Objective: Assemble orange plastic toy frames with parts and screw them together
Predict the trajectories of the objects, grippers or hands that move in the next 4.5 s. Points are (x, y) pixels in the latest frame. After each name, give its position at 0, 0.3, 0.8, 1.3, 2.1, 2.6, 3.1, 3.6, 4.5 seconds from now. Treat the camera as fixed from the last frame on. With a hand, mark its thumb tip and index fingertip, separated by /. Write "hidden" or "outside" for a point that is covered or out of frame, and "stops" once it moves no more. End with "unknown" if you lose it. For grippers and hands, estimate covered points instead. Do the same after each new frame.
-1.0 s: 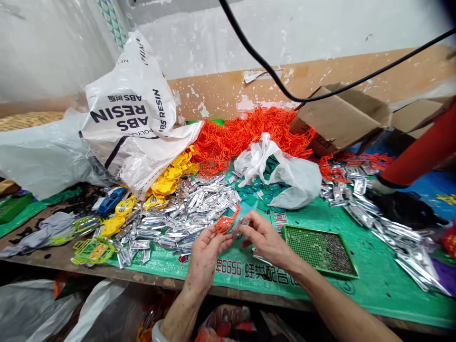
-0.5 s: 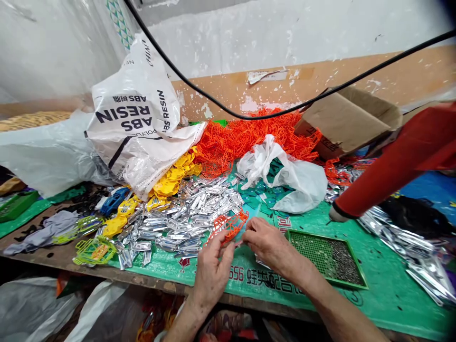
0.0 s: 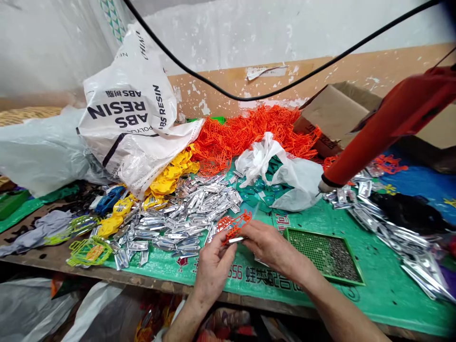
orange plastic toy car frame: (234, 226) (233, 231) (228, 228) (227, 229) (223, 232) (226, 228) (225, 230) (224, 230) (223, 235)
silver toy side trim: (236, 239) (235, 237) (233, 244) hidden hidden hidden hidden hidden (225, 252)
left hand: (235, 244)/(237, 231) (236, 241)/(237, 234) (229, 247)/(235, 236) (225, 252)/(233, 242) (218, 255)/(230, 245) (218, 251)/(221, 245) (217, 252)/(220, 246) (217, 251)/(224, 249) (222, 250)/(228, 252)
right hand: (243, 240)/(232, 236) (240, 239)/(238, 235) (242, 239)/(238, 239) (240, 244)/(237, 243) (239, 246)/(236, 243) (242, 244)/(235, 239) (241, 246)/(235, 240) (241, 246)/(235, 241) (232, 248)/(239, 251)

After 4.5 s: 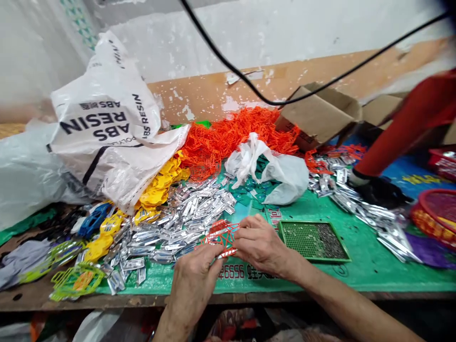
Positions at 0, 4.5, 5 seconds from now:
green screw tray: (313, 240) (310, 220) (309, 226)
right hand: (233, 249)/(240, 250) (333, 216)/(325, 222) (327, 221)/(320, 228)

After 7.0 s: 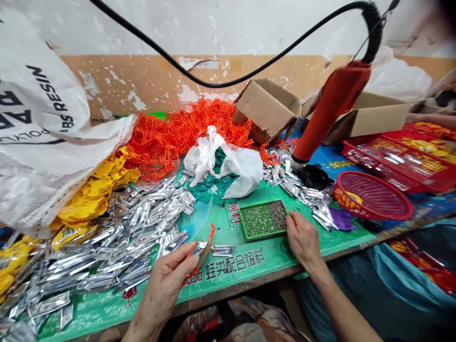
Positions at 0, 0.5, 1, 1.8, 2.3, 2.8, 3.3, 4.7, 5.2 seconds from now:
orange plastic toy car frame: (202, 253) (205, 254) (208, 257) (210, 256) (214, 256) (213, 256) (211, 260) hidden (210, 269)
silver toy side trim: (198, 248) (201, 250) (205, 252) (207, 253) (211, 253) (210, 252) (208, 252) hidden (211, 256)
red electric screwdriver: (328, 112) (328, 112) (328, 112) (288, 168) (289, 169) (286, 171) (285, 173) (298, 183) (296, 192)
left hand: (201, 256)/(203, 243) (202, 260)/(206, 249) (207, 259)/(214, 251) (208, 259)/(214, 250) (212, 259)/(218, 250) stops
right hand: (289, 216)/(284, 215) (280, 215)/(276, 215) (293, 145)/(311, 117) (256, 180)/(266, 166) (259, 179)/(268, 173) (256, 179)/(264, 178) (254, 180)/(262, 178) (226, 222)/(235, 191) (213, 236)/(221, 208)

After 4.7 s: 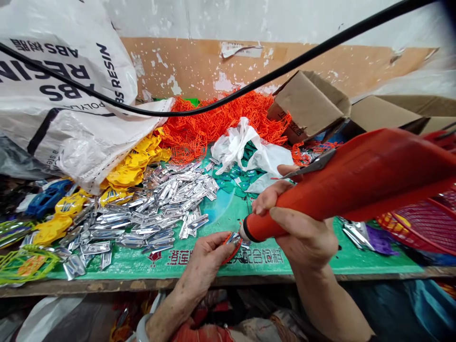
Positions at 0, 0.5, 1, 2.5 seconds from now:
silver toy side trim: hidden (233, 240) (230, 238) (219, 236)
red electric screwdriver: (349, 185) (348, 195) (367, 193) (332, 177)
right hand: (270, 208)/(282, 179) (253, 220)/(263, 194) (276, 217)/(285, 187) (293, 182)/(303, 180)

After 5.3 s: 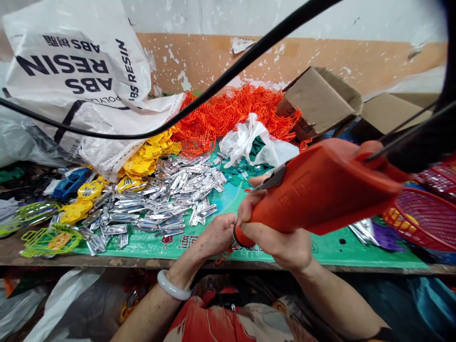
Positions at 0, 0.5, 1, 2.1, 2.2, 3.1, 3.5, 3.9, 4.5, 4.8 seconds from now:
orange plastic toy car frame: hidden hidden (227, 235) (210, 233) (205, 234) (138, 210) (163, 219) (203, 224) (226, 251) (229, 240)
silver toy side trim: hidden hidden (227, 226) (201, 221) (199, 219) (168, 226) (152, 229) (194, 230) (214, 246) (218, 241)
red electric screwdriver: (313, 192) (323, 219) hidden hidden (367, 119) stops
yellow toy car hood: hidden hidden hidden hidden hidden hidden (185, 164) (220, 210) (226, 231) (229, 222)
right hand: (239, 221)/(249, 221) (236, 233)/(255, 238) unknown

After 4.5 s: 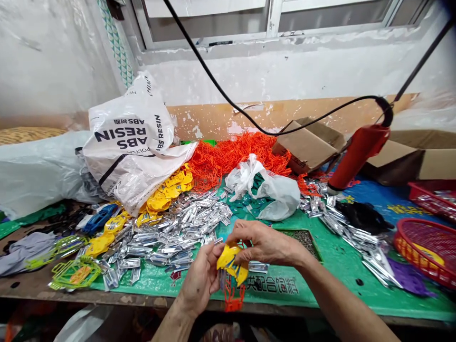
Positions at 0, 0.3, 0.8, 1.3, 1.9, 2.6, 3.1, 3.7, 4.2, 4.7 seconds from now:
orange plastic toy car frame: (234, 283) (236, 272) (233, 231) (237, 244) (235, 247) (231, 247) (232, 266) (232, 296) (235, 298) (245, 296)
silver toy side trim: (222, 277) (226, 273) hidden hidden hidden hidden hidden (218, 287) (220, 294) (229, 294)
yellow toy car hood: (233, 262) (236, 254) (241, 240) (252, 240) (254, 248) (252, 254) (251, 251) (237, 255) (240, 257) (248, 257)
left hand: (222, 241)/(231, 255) (231, 242)/(237, 243) (240, 258)/(238, 234) (237, 251)/(239, 231) (235, 268)/(249, 237) (236, 274)/(257, 243) (246, 274)/(258, 264) (227, 245)/(238, 262) (246, 266)/(249, 272) (249, 262)/(252, 270)
right hand: (232, 263)/(226, 250) (233, 243)/(230, 230) (234, 243)/(234, 230) (244, 251)/(250, 226) (258, 267)/(253, 230) (255, 274)/(250, 235) (247, 269)/(248, 234) (234, 250)/(235, 254) (240, 254)/(239, 256) unknown

